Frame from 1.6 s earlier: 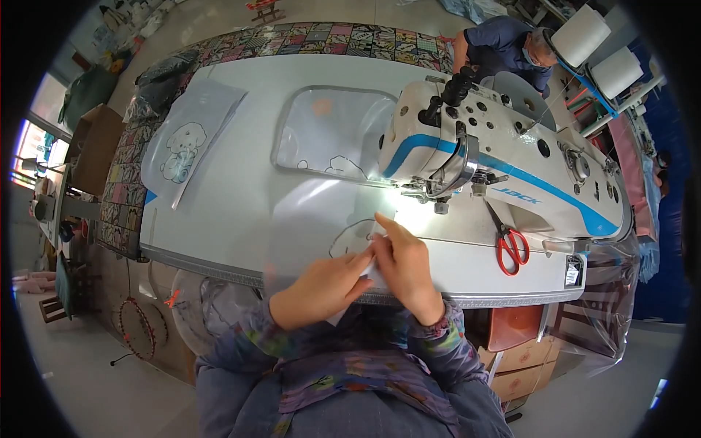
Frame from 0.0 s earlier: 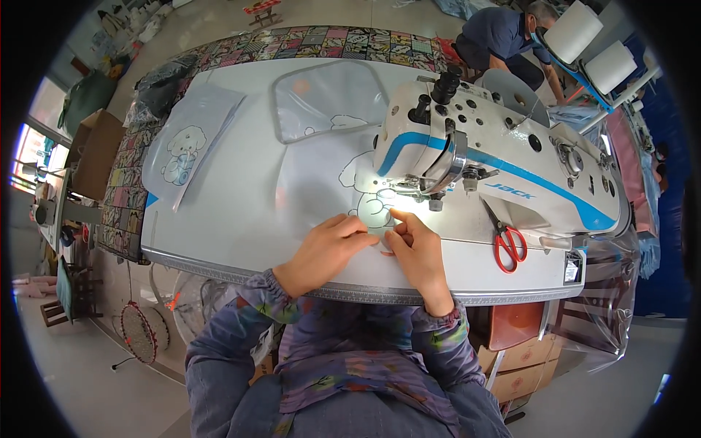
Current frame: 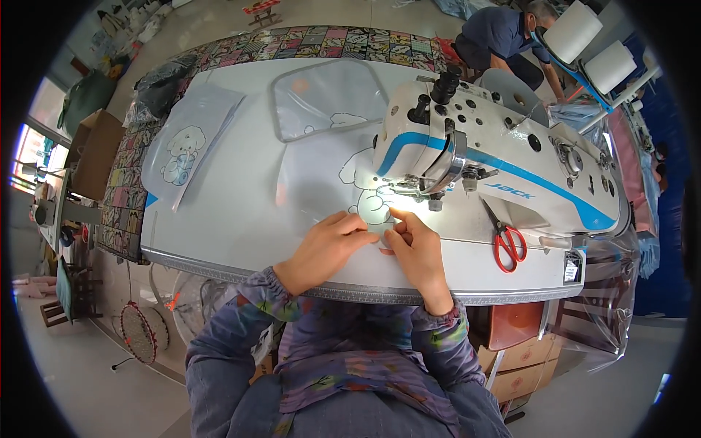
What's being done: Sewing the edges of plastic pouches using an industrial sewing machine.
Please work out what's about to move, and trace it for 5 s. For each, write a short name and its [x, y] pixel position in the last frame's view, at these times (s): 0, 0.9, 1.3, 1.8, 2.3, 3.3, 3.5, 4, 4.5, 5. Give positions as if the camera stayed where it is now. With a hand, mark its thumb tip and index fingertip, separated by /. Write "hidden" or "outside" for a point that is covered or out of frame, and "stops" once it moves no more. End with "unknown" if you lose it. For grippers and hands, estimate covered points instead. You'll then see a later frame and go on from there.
red-handled scissors: [505, 237] [505, 237] [504, 235] [372, 274] [272, 230] [505, 238] stops
translucent puppy-print plastic pouch: [330, 100] [330, 100] [288, 77] [215, 105] [190, 192] hidden hidden hidden hidden hidden
translucent puppy-print plastic pouch: [332, 181] [319, 167] [319, 153] [304, 195] [304, 195] [321, 209] [321, 215] [322, 182] [315, 165] [329, 198]
left hand: [355, 248]/[371, 238] [375, 219]/[385, 203] [306, 131]/[307, 122] [160, 124]/[164, 111] [163, 240]/[163, 223] [294, 216]/[301, 195] [323, 250]/[331, 224] [330, 226]/[344, 204] [335, 217]/[350, 194] [355, 248]/[362, 218]
right hand: [389, 233]/[390, 211] [390, 222]/[391, 204] [506, 249]/[513, 232] [378, 296]/[364, 253] [267, 233]/[267, 218] [394, 226]/[378, 202] [400, 231]/[381, 207] stops

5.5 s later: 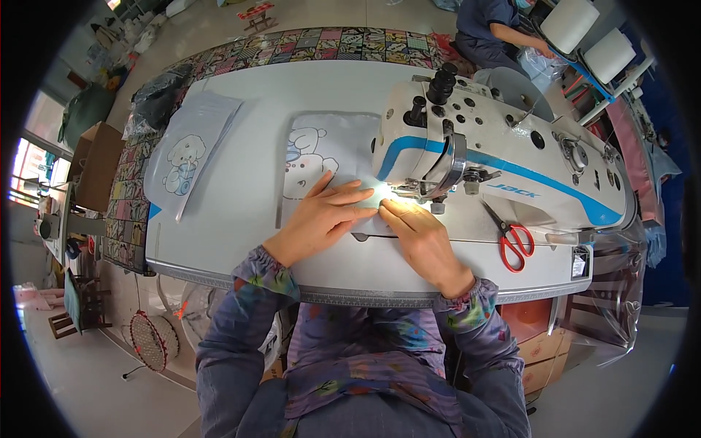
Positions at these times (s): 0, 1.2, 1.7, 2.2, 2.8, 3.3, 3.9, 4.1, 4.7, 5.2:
translucent puppy-print plastic pouch: [332, 170] [335, 179] [324, 145] stops
translucent puppy-print plastic pouch: [191, 152] [191, 152] [188, 145] [322, 263] [336, 250] [332, 217] [333, 182] [333, 173] [322, 172] [315, 165]
left hand: [352, 222]/[374, 211] [287, 187]/[284, 166] [193, 176]/[189, 176] [365, 269]/[371, 256] [374, 223]/[389, 200] [368, 235]/[373, 225] [361, 235]/[377, 230] [365, 220]/[382, 214] [379, 216]/[393, 202] [358, 150]/[373, 141]
right hand: [403, 233]/[386, 209] [408, 240]/[391, 223] [411, 222]/[393, 201] [368, 242]/[368, 208] [392, 234]/[397, 205] [393, 243]/[396, 214] [391, 230]/[390, 211] [392, 221]/[391, 203] [395, 222]/[393, 206] [513, 249]/[520, 228]

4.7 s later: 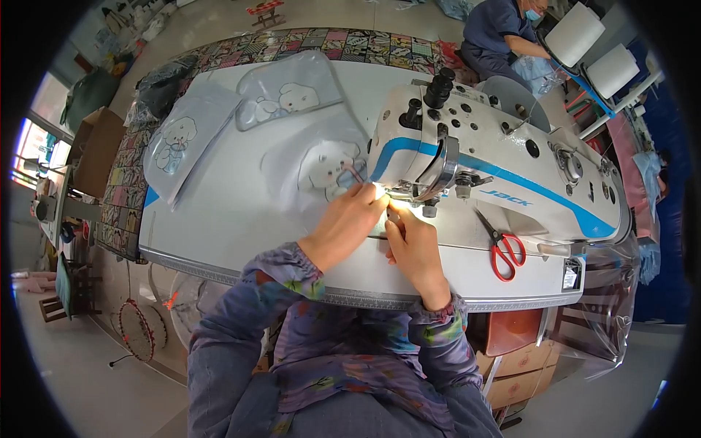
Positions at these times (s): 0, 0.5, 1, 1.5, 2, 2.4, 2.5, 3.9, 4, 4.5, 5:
red-handled scissors: [502, 245] [500, 241] [336, 252] [303, 222] [256, 171] [360, 281] [397, 277] [489, 245] stops
translucent puppy-print plastic pouch: [289, 91] [289, 91] [289, 91] [269, 95] [231, 120] [192, 241] [176, 275] hidden hidden hidden hidden
translucent puppy-print plastic pouch: [318, 170] [311, 161] [258, 221] [258, 221] [258, 221] [258, 221] [258, 221] [319, 201] [320, 195] [318, 164] [317, 205]
left hand: [372, 217]/[387, 205] [355, 151]/[371, 142] [234, 170]/[232, 157] [286, 119]/[287, 108] [219, 126]/[221, 112] [205, 296]/[201, 287] [206, 312]/[201, 303] [332, 249]/[340, 214] [333, 249]/[343, 212] [334, 210]/[352, 196] [350, 252]/[358, 220]
right hand: [388, 225]/[387, 208] [505, 258]/[513, 237] [341, 272]/[329, 240] [316, 213]/[296, 206] [255, 159]/[253, 156] [353, 285]/[356, 263] [388, 285]/[392, 262] [398, 240]/[381, 215] stops

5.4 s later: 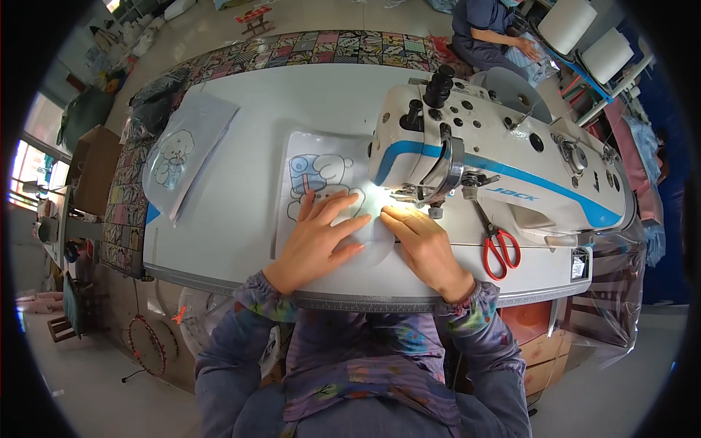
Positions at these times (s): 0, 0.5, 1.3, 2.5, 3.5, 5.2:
translucent puppy-print plastic pouch: [332, 197] [328, 165] [325, 188] [323, 148] stops
translucent puppy-print plastic pouch: [188, 153] [188, 153] [188, 153] [185, 150] [322, 248] [328, 164]
left hand: [356, 245]/[367, 219] [338, 214]/[366, 206] [352, 249]/[379, 248] [192, 182]/[188, 185] [374, 233]/[384, 205] [360, 232]/[378, 223]
right hand: [404, 242]/[387, 215] [400, 238]/[383, 213] [416, 234]/[399, 222] [422, 228]/[407, 224] [386, 239]/[389, 212] [391, 223]/[390, 209]

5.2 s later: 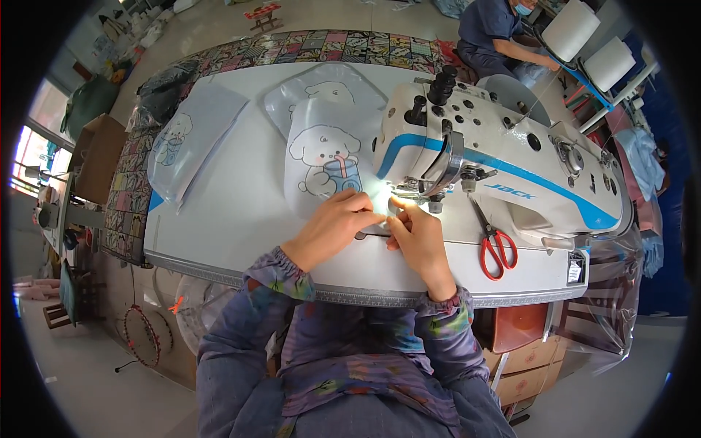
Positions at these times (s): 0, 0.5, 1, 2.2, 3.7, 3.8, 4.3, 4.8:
red-handled scissors: [493, 241] [493, 241] [489, 240] [325, 258] [489, 238] stops
translucent puppy-print plastic pouch: [325, 96] [325, 96] [325, 96] [211, 196] hidden hidden hidden hidden
translucent puppy-print plastic pouch: [332, 159] [327, 156] [329, 166] [319, 233] [322, 203] [323, 196] [323, 168] [322, 207]
left hand: [361, 226]/[378, 218] [364, 207]/[384, 194] [360, 154]/[367, 148] [241, 245]/[250, 216] [339, 247]/[352, 227] [341, 240]/[355, 224] [341, 209]/[359, 197] [362, 248]/[367, 217]
right hand: [391, 219]/[391, 206] [389, 220]/[390, 199] [486, 245]/[489, 228] [319, 264]/[318, 243] [387, 239]/[384, 212] [387, 239]/[384, 212] [382, 243]/[382, 208] [400, 238]/[385, 209]

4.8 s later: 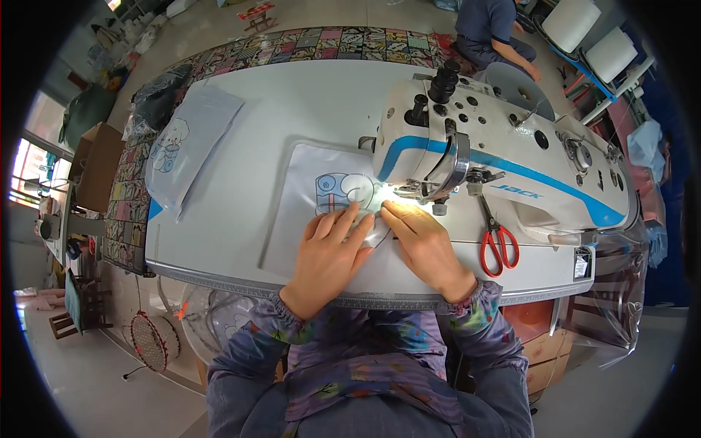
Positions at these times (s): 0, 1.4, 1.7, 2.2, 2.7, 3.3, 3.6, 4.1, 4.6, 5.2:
translucent puppy-print plastic pouch: [323, 211] [322, 206] [323, 186] [323, 139] stops
translucent puppy-print plastic pouch: [191, 146] [191, 146] [191, 146] [191, 137] [184, 143] [312, 240] [319, 243] [326, 241] [330, 210] [331, 173]
left hand: [366, 250]/[370, 219] [367, 255]/[384, 230] [344, 229]/[356, 211] [191, 167]/[186, 165] [205, 182]/[200, 175] [373, 230]/[384, 211] [383, 231]/[390, 203] [381, 219]/[382, 200] [372, 271]/[374, 256] [363, 229]/[381, 221]
right hand: [404, 238]/[388, 210] [405, 244]/[390, 218] [408, 256]/[392, 239] [411, 227]/[394, 201] [411, 230]/[399, 207] [388, 232]/[387, 208] [392, 228]/[394, 205] [393, 235]/[394, 211] [392, 242]/[393, 219] [391, 224]/[393, 204]

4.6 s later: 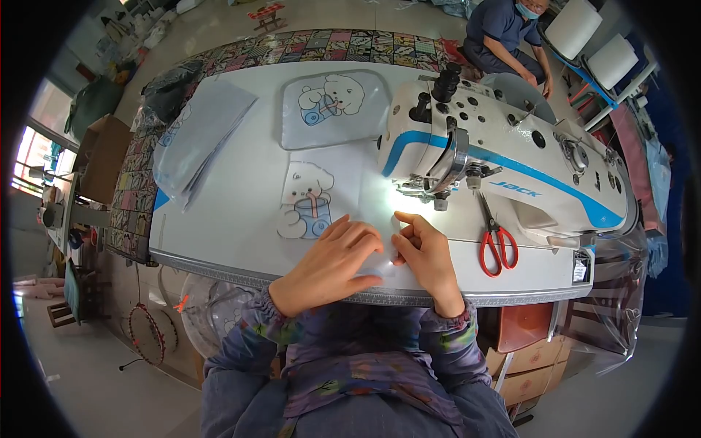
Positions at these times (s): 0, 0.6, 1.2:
translucent puppy-print plastic pouch: [334, 206] [336, 170] [328, 162]
left hand: [373, 266]/[376, 251] [366, 225]/[384, 219] [381, 216]/[393, 200]
right hand: [394, 239]/[395, 217] [393, 222]/[396, 202] [397, 221]/[396, 202]

